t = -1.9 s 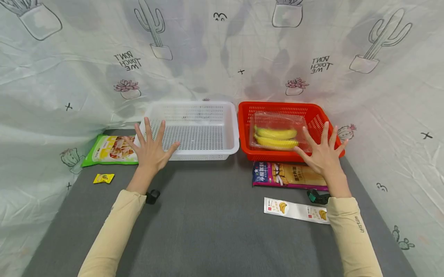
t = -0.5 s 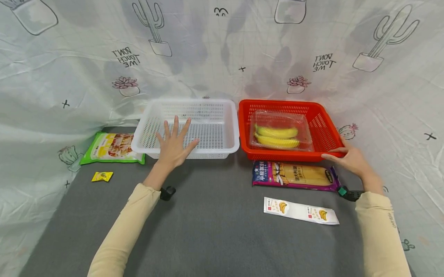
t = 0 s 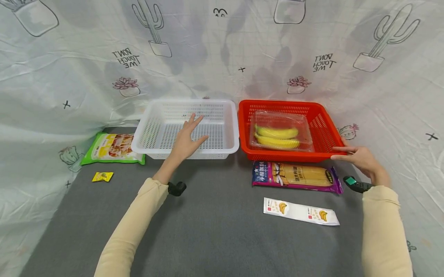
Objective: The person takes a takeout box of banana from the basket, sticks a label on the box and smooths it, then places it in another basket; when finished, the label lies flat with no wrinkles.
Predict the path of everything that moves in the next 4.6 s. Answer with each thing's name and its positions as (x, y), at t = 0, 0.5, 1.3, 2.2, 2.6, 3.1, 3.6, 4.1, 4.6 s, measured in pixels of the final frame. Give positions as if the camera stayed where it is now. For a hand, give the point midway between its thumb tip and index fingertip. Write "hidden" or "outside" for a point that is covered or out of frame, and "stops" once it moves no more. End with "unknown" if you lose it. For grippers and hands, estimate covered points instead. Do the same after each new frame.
clear plastic box of bananas: (280, 132) (280, 132) (280, 132) (280, 132) (281, 132) (282, 131) (287, 130) (289, 130) (291, 128)
left hand: (203, 126) (226, 122) (256, 124) (262, 124) (263, 128) (263, 128) (276, 130) (279, 135) (275, 133)

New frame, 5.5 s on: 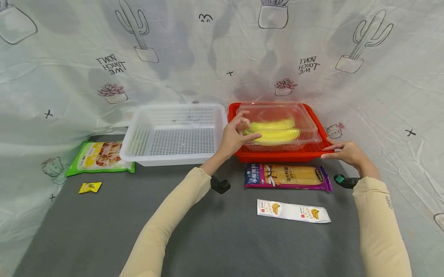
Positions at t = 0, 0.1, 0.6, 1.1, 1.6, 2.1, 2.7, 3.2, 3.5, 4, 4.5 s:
clear plastic box of bananas: (277, 126) (275, 126) (265, 127) (256, 133) (245, 146) (233, 163) (219, 182) (207, 191) (195, 192) (187, 194) (181, 191)
left hand: (253, 131) (251, 131) (237, 133) (223, 140) (209, 154) (196, 176) (181, 199) (171, 211) (159, 213) (149, 218) (142, 213)

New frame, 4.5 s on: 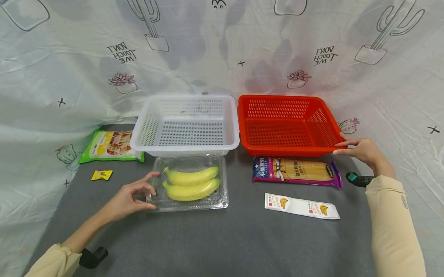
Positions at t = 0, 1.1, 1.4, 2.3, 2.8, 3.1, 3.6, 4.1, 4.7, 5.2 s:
left hand: (151, 203) (150, 200) (152, 197) (196, 194) (270, 203) (276, 203) (274, 198) (268, 202) (267, 202) (263, 203)
right hand: (335, 148) (335, 147) (335, 147) (333, 162) (329, 197) (330, 217) (324, 205) (311, 199) (283, 195) (284, 199)

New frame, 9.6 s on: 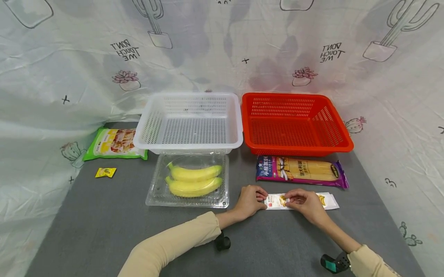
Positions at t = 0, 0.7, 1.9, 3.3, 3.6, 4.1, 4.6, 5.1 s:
banana sticker label: (277, 201) (278, 202) (279, 202) (288, 200) (287, 198) (285, 195) (278, 192) (265, 187)
white label backing strip: (301, 202) (301, 201) (302, 201) (304, 210) stops
left hand: (266, 204) (266, 204) (266, 204) (267, 200) (252, 191) (181, 175) (157, 189) (159, 197)
right hand: (284, 203) (285, 204) (286, 204) (298, 200) (295, 198) (292, 196) (285, 191) (272, 184)

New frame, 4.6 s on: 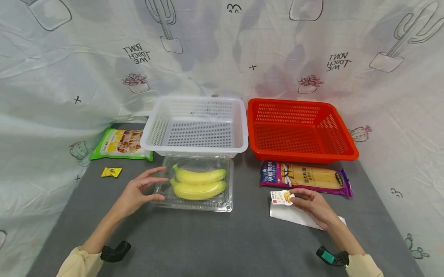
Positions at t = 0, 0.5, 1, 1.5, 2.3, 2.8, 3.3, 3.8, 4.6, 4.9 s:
banana sticker label: (282, 198) (269, 192) (254, 179) (233, 171) (215, 170) (201, 173) (195, 176) stops
left hand: (162, 191) (163, 198) stops
right hand: (289, 197) (277, 189) (258, 175) (235, 166) (214, 163) (199, 166) (192, 168) (192, 171) (189, 170) (191, 167)

